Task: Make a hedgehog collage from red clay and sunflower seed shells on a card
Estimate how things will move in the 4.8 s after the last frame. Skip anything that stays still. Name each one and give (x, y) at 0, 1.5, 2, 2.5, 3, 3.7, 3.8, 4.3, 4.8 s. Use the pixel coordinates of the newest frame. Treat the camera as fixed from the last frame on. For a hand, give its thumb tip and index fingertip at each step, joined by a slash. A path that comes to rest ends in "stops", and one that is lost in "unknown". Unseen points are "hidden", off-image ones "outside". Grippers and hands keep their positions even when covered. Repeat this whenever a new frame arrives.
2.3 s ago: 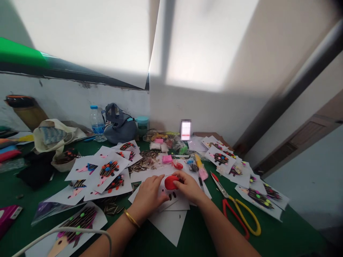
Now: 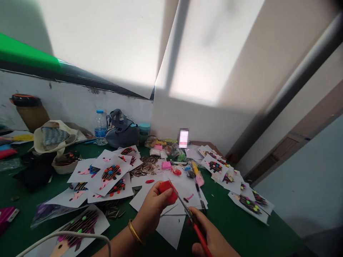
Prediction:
flat red clay piece: (169, 191) (168, 193) (175, 204) (177, 207) (185, 227) (183, 230) (183, 228) (175, 203) (172, 196)
red and yellow scissors: (191, 216) (216, 202) (221, 203) stops
small red clay scrap: (150, 181) (150, 181) (150, 181) (150, 181) (150, 181) (178, 173) (184, 176) (187, 178) (186, 181)
thin red clay trimming: hidden (197, 184) (203, 187) (201, 184) (153, 178) hidden hidden hidden hidden
left hand: (173, 189)/(172, 186) (173, 188)/(171, 187) (181, 199)/(179, 200) (183, 204)/(180, 204) (189, 230)/(187, 224) (186, 235)/(185, 232) (187, 234)/(184, 230) (182, 197)/(178, 197) (180, 196)/(174, 188)
right hand: (195, 243)/(186, 207) (220, 213)/(214, 198) (229, 211)/(219, 198) (204, 184)/(203, 185) (157, 178)/(154, 177) (176, 174)/(175, 173) (181, 175)/(180, 177) (188, 177)/(184, 178) (184, 181)/(182, 182)

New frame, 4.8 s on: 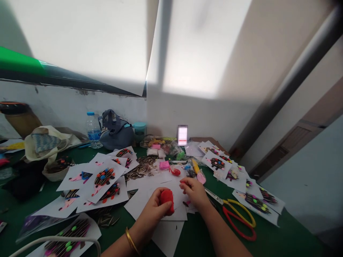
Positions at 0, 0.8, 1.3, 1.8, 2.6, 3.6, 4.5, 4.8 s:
flat red clay piece: (167, 201) (165, 195) (166, 190) (165, 189) (169, 188) (167, 198) (164, 199) (165, 193)
left hand: (175, 201)/(170, 192) (170, 196)/(165, 186) (169, 194)/(164, 182) (168, 192)/(163, 182) (165, 187)/(165, 188) (168, 191)/(166, 193) (167, 192)/(166, 194) (169, 195)/(165, 188)
right hand: (182, 182)/(180, 183) (184, 180)/(181, 179) (187, 183)/(182, 183) (178, 186)/(173, 184) (172, 188)/(170, 188) (170, 193)/(167, 197) (167, 197)/(164, 198) (171, 192)/(168, 193)

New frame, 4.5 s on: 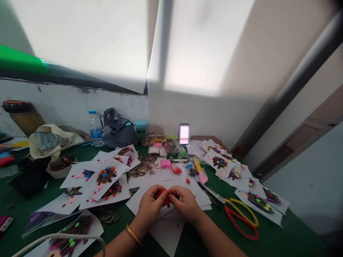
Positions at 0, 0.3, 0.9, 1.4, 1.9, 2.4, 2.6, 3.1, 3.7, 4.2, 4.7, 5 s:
flat red clay piece: (166, 197) (167, 191) (176, 183) (170, 189) (169, 194) stops
left hand: (169, 191)/(168, 192) (170, 194)/(167, 186) (162, 186)/(159, 177) (163, 206)/(163, 185) (162, 211)/(163, 186) (162, 213)/(167, 196) (162, 213)/(166, 193) (162, 213)/(167, 197) (163, 213)/(170, 200) (162, 213)/(170, 199) (162, 213)/(170, 199) (162, 213)/(169, 194)
right hand: (169, 195)/(166, 197) (172, 190)/(169, 192) (179, 182)/(178, 182) (175, 186)/(173, 186) (174, 190)/(171, 191) (175, 189)/(171, 190) (175, 188)/(171, 189) (174, 190)/(171, 191) (175, 190)/(171, 183) (176, 191)/(172, 186) (180, 195)/(174, 193) (179, 198)/(174, 195)

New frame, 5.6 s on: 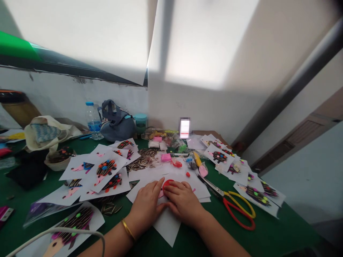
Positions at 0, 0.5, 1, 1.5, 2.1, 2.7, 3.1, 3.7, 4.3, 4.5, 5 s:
left hand: (163, 203)/(164, 179) (161, 202)/(164, 179) (162, 202)/(164, 179) (162, 203)/(164, 179) (162, 205)/(167, 183) (162, 206)/(168, 192) (163, 205)/(171, 193) (160, 205)/(170, 192) (160, 202)/(160, 177) (160, 202)/(160, 175) (160, 182)/(157, 167)
right hand: (168, 204)/(163, 192) (164, 202)/(161, 188) (169, 200)/(163, 194) (172, 200)/(166, 196) (178, 193)/(171, 190) (176, 195)/(169, 191) (180, 192)/(173, 190) (173, 195)/(168, 182) (185, 185)/(180, 175) (187, 184)/(180, 176) (185, 178)/(186, 166)

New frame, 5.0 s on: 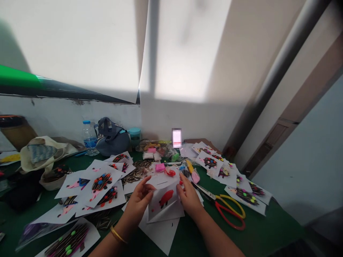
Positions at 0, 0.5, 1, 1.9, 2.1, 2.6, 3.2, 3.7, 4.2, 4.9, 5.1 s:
flat red clay piece: (167, 197) (173, 177) (164, 184) (161, 183) (161, 183) (162, 184) (162, 184) (162, 185) (163, 185) (158, 182) (158, 182)
red and yellow scissors: (215, 198) (215, 198) (211, 199) (212, 199) (200, 201) (187, 207) (186, 207) (192, 206) (194, 204) (203, 198) (203, 199)
white card with hedgehog face and feet: (165, 199) (172, 178) (164, 185) (161, 184) (161, 184) (162, 185) (161, 185) (161, 185) (161, 186) (158, 183) (158, 183)
tiny red clay offcut: hidden hidden hidden hidden hidden hidden hidden hidden (172, 182) (181, 184) (181, 184)
left hand: (154, 190)/(151, 177) (144, 177)/(151, 174) (163, 186)/(163, 183) (159, 185)/(159, 182) (159, 185)/(159, 181) (160, 186)/(160, 183) (160, 186)/(161, 183) (160, 184)/(161, 180) (162, 184)/(162, 180) (157, 182)/(154, 183) (157, 182)/(154, 182)
right hand: (179, 186)/(179, 174) (184, 178)/(182, 178) (207, 205)/(205, 192) (216, 208)/(212, 192) (203, 211)/(198, 193) (188, 234)/(187, 198) (186, 224)/(183, 200) (194, 221)/(187, 200) (196, 217)/(189, 199) (209, 209)/(202, 194) (210, 209)/(202, 193)

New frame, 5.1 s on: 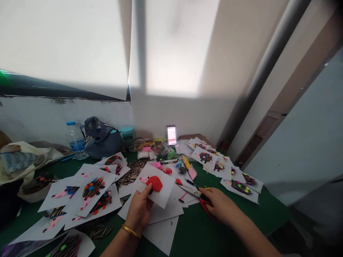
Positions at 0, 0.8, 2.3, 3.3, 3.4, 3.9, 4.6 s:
flat red clay piece: (154, 183) (154, 184) (160, 188) (163, 194) (162, 200) stops
white card with hedgehog face and feet: (154, 185) (154, 185) (159, 190) (162, 194) (162, 203) (164, 207) (164, 207)
left hand: (153, 183)/(151, 183) (153, 184)/(151, 182) (160, 186)/(158, 179) unknown
right hand: (208, 205)/(200, 189) (177, 178)/(176, 178) (168, 184)/(162, 181) (171, 181)/(167, 179) (168, 184)/(163, 183) (175, 198)/(166, 195) (172, 206)/(163, 198)

